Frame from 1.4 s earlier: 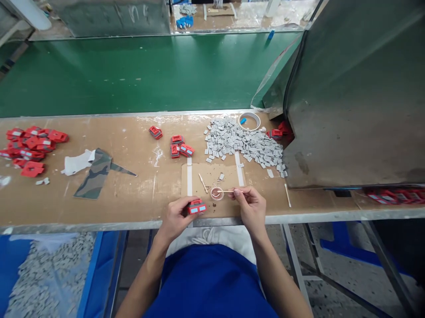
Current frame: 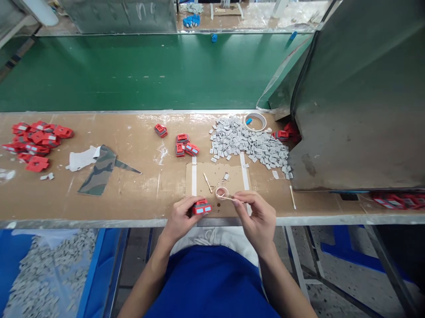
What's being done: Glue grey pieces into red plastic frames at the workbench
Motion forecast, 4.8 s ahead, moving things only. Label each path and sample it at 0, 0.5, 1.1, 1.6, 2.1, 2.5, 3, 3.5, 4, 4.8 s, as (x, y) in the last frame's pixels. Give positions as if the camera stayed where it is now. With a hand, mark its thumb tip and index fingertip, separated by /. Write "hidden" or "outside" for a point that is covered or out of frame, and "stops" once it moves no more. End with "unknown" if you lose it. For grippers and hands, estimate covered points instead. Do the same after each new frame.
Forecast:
red plastic toy car frame: (201, 208) (197, 205) (194, 211) (197, 217) (198, 215) (200, 223) (201, 221) (201, 223) (201, 217) (211, 257)
small grey plastic piece: hidden hidden hidden hidden (255, 161) (216, 223) (207, 217) (206, 220) (206, 213) hidden
left hand: (205, 210)/(206, 201) (202, 209)/(199, 200) (201, 216)/(199, 206) (201, 221)/(203, 201) (203, 220)/(203, 199) (202, 225)/(206, 212) (206, 226)/(209, 210) (204, 227)/(209, 213) (205, 222)/(207, 208) (214, 254)/(220, 240)
right hand: (233, 199)/(231, 203) (253, 171)/(245, 167) (255, 163)/(249, 162) (258, 171)/(253, 172) (260, 165)/(254, 162) (220, 222)/(218, 227) (208, 217)/(211, 224) (207, 218)/(213, 228) (210, 216)/(205, 224) (225, 254)/(222, 270)

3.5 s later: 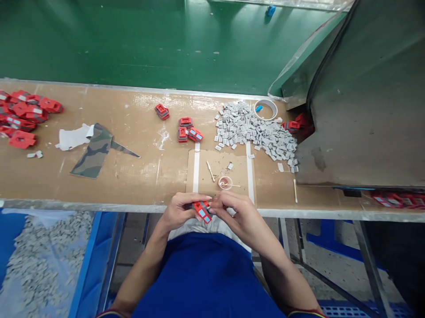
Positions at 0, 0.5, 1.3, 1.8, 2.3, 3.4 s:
red plastic toy car frame: (203, 211) (203, 206) (213, 243) (222, 297) (214, 254) (243, 251)
left hand: (206, 215)/(210, 201) (207, 210)/(209, 197) (216, 243)/(223, 229) (224, 291)/(238, 281) (210, 249)/(224, 249) (227, 248)/(233, 252)
right hand: (210, 207)/(215, 217) (212, 205)/(206, 213) (229, 243)/(225, 259) (236, 306)/(238, 297) (223, 268)/(222, 237) (240, 270)/(238, 251)

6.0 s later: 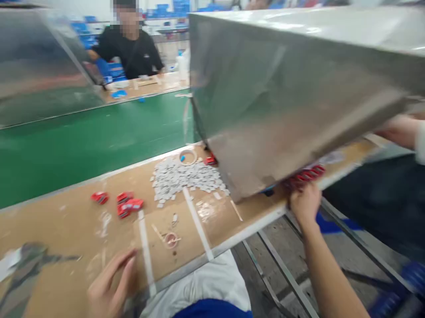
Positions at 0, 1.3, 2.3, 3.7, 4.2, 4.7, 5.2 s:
red plastic toy car frame: (124, 210) (129, 266) (157, 266) (156, 267) (154, 267) (153, 270) (153, 280)
small grey plastic piece: hidden hidden hidden hidden hidden (209, 200) (158, 273)
left hand: (133, 263)/(136, 255) (119, 277)/(137, 248) (164, 270)/(161, 256) (162, 269)/(160, 259) (160, 266)/(159, 257) (159, 272)/(157, 251) (157, 284)/(161, 262)
right hand: (293, 188)/(293, 186) (176, 240)/(172, 243) (179, 240)/(185, 246) (177, 238)/(178, 242) (208, 192)/(207, 192) (210, 200)/(210, 203) (158, 273)/(159, 276)

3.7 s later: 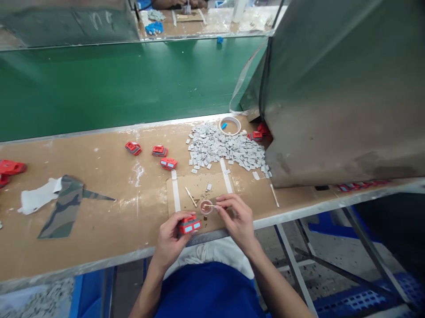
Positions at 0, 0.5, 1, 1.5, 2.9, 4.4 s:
red plastic toy car frame: (190, 225) (189, 225) (190, 228) (190, 236) (196, 245) (208, 235)
small grey plastic piece: hidden hidden (245, 177) (197, 233) hidden hidden
left hand: (195, 229)/(193, 220) (193, 226)/(192, 218) (193, 231)/(192, 212) (194, 241)/(195, 222) (200, 246)/(206, 237) (200, 239)/(203, 241)
right hand: (217, 206)/(216, 210) (249, 168)/(245, 167) (247, 177)/(247, 180) (197, 233)/(198, 235) (200, 241)/(206, 247) (208, 244)/(202, 227)

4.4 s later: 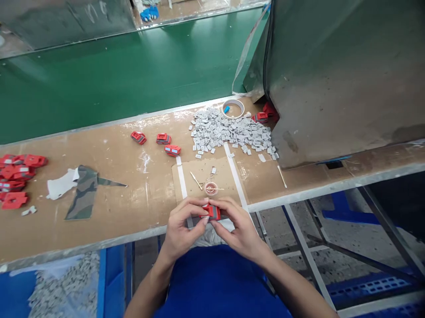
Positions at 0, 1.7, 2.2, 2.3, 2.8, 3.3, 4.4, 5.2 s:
red plastic toy car frame: (212, 211) (271, 218) (418, 152) (409, 148) (388, 156) stops
red plastic toy car frame: (173, 150) (173, 150) (166, 168) (164, 172) (155, 195) (174, 204) (191, 209) (191, 208)
thin wooden glue stick: (216, 189) (216, 189) (216, 189) (216, 189) (216, 189) (213, 190) (196, 204) (212, 194)
left hand: (205, 216)/(208, 217) (180, 176)/(184, 163) unknown
right hand: (213, 220)/(206, 204) (276, 222)/(273, 227) (407, 154)/(400, 157) (403, 145)/(395, 151) (324, 192)/(320, 188) (219, 190)/(215, 190) (205, 202)/(205, 207) (220, 194)/(219, 200)

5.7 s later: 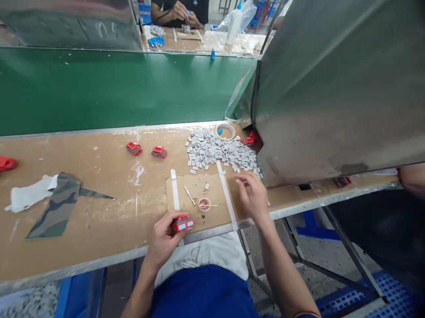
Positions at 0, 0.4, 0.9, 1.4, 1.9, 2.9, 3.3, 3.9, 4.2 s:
red plastic toy car frame: (183, 223) (183, 226) (183, 234) (184, 235) (184, 234) (189, 248) (194, 250) (206, 243) (207, 243)
small grey plastic piece: hidden (236, 171) (197, 230) (190, 228) hidden hidden hidden hidden hidden
left hand: (189, 225)/(187, 219) (189, 229)/(188, 216) (190, 240)/(190, 222) (190, 238)/(191, 222) (191, 236)/(191, 224) (192, 247)/(198, 240) (193, 248)/(195, 241) (198, 247)/(201, 246) (197, 246)/(200, 246)
right hand: (235, 182)/(231, 180) (236, 171)/(235, 172) (199, 229)/(199, 230) (191, 228)/(194, 237) (194, 230)/(190, 239) (191, 243)/(201, 248) (197, 257)/(195, 239) (198, 256)/(198, 233) (199, 255)/(196, 233)

